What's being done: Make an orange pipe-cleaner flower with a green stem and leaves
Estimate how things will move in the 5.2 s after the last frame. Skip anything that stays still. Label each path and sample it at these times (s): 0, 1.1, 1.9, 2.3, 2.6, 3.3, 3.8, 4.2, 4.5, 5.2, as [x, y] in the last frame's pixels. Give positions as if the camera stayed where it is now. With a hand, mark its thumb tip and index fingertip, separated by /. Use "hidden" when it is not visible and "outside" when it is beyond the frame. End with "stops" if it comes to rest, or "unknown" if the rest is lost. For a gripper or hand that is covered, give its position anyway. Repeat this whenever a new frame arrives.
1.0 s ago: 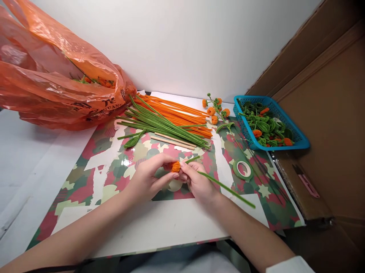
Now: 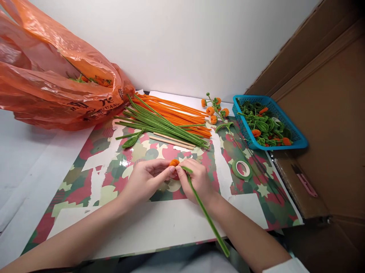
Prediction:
left hand: [178, 169]/[178, 169] [175, 170]/[176, 163] [175, 162]/[176, 161] [176, 163]/[175, 168] [175, 164]/[173, 172] [175, 167]/[175, 172] [176, 167]/[172, 172] [175, 164]/[172, 169] [176, 167]/[172, 171] [177, 167]/[174, 171]
right hand: [178, 166]/[177, 178] [176, 162]/[184, 179] [179, 165]/[176, 158] [175, 166]/[175, 163] [176, 166]/[176, 163] [177, 164]/[177, 160] [179, 164]/[178, 161] [177, 165]/[177, 162] [177, 165]/[178, 161] [176, 164]/[176, 164]

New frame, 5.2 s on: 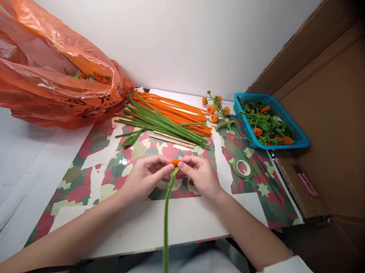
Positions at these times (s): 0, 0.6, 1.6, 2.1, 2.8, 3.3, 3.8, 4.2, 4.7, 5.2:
orange pipe-cleaner flower with green stem: [176, 165] [175, 172] [175, 164] [174, 162] [176, 165] [175, 166] [173, 167] [171, 170] [166, 173] [167, 175]
left hand: [177, 166]/[174, 170] [176, 164]/[174, 168] [175, 163]/[175, 167] [173, 160]/[174, 163] [176, 162]/[174, 172] [177, 163]/[172, 174] [175, 168]/[174, 173] [174, 163]/[168, 175] [173, 160]/[167, 171] [174, 164]/[168, 174]
right hand: [176, 163]/[176, 163] [175, 164]/[177, 164] [176, 165]/[178, 163] [170, 170]/[173, 169] [175, 169]/[179, 174] [174, 169]/[178, 174] [173, 170]/[175, 173] [173, 173]/[174, 169] [172, 174]/[169, 177] [172, 176]/[172, 175]

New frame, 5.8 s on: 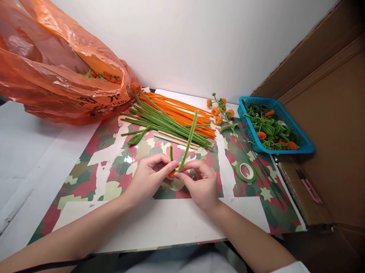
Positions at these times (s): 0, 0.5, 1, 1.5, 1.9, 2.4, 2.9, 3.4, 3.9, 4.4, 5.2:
orange pipe-cleaner flower with green stem: [172, 173] [175, 167] [179, 160] [176, 168] [178, 167] [177, 162] [177, 160] [176, 161] [176, 162] [172, 155] [178, 161]
left hand: [180, 165]/[174, 172] [176, 163]/[176, 165] [179, 163]/[178, 160] [174, 167]/[184, 157] [183, 171]/[186, 162] [181, 165]/[180, 162] [180, 164]/[173, 161] [173, 163]/[168, 167] [171, 170]/[169, 174] [174, 158]/[165, 161] [171, 172]/[174, 175]
right hand: [176, 173]/[180, 169] [183, 167]/[175, 171] [186, 166]/[177, 169] [177, 170]/[171, 167] [179, 169]/[175, 172] [182, 167]/[181, 163] [182, 167]/[179, 170] [182, 165]/[180, 170] [179, 164]/[179, 170] [184, 163]/[185, 157] [181, 163]/[180, 169]

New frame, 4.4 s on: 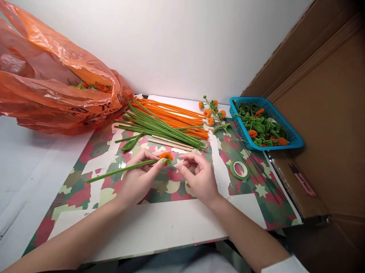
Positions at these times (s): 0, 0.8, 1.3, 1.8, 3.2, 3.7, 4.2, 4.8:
orange pipe-cleaner flower with green stem: [165, 159] [171, 164] [167, 163] [172, 173] [168, 175] [172, 169] [169, 173] [170, 171]
left hand: [167, 161]/[158, 164] [165, 175]/[167, 178] [167, 157]/[164, 159] [175, 174]/[178, 172] [174, 166]/[171, 174] [174, 167]/[175, 163] [173, 166]/[174, 168] [174, 166]/[172, 167]
right hand: [176, 165]/[178, 160] [173, 165]/[174, 171] [184, 156]/[180, 155] [175, 163]/[173, 166] [172, 172]/[172, 171] [177, 167]/[181, 159] [182, 169]/[163, 168] [180, 168]/[171, 173]

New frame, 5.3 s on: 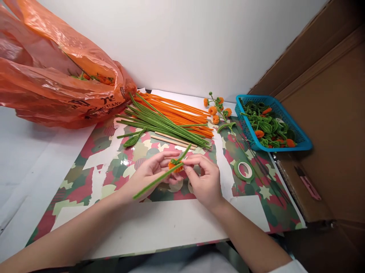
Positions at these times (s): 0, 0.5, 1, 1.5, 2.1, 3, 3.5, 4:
left hand: [178, 171]/[181, 156] [176, 166]/[167, 173] [172, 170]/[168, 177] [175, 161]/[164, 170] [168, 172]/[172, 179] [177, 164]/[173, 167] [170, 167]/[176, 172] [176, 162]/[171, 167]
right hand: [187, 163]/[182, 166] [187, 167]/[175, 171] [179, 166]/[186, 165] [180, 167]/[180, 166] [177, 164]/[180, 172] [183, 161]/[183, 169] [180, 160]/[180, 168] [181, 158]/[180, 165]

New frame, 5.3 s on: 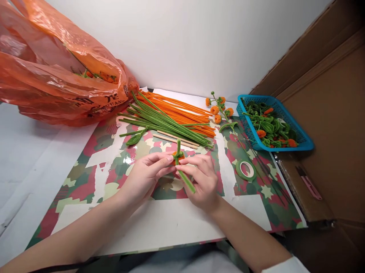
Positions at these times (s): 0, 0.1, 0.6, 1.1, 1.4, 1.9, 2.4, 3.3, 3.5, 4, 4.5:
left hand: [175, 157]/[172, 160] [175, 157]/[172, 160] [176, 159]/[175, 163] [178, 162]/[177, 165] [178, 161]/[176, 166] [177, 163]/[176, 163] [176, 156]/[175, 157] [179, 160]/[172, 165] [177, 159]/[171, 164] [178, 166]/[174, 172] [178, 157]/[171, 161]
right hand: [182, 169]/[173, 171] [184, 168]/[176, 169] [179, 167]/[177, 166] [181, 164]/[177, 166] [179, 167]/[178, 170] [187, 165]/[175, 163] [185, 164]/[177, 162] [180, 164]/[180, 167] [181, 163]/[180, 165] [179, 163]/[182, 172] [178, 165]/[177, 165]

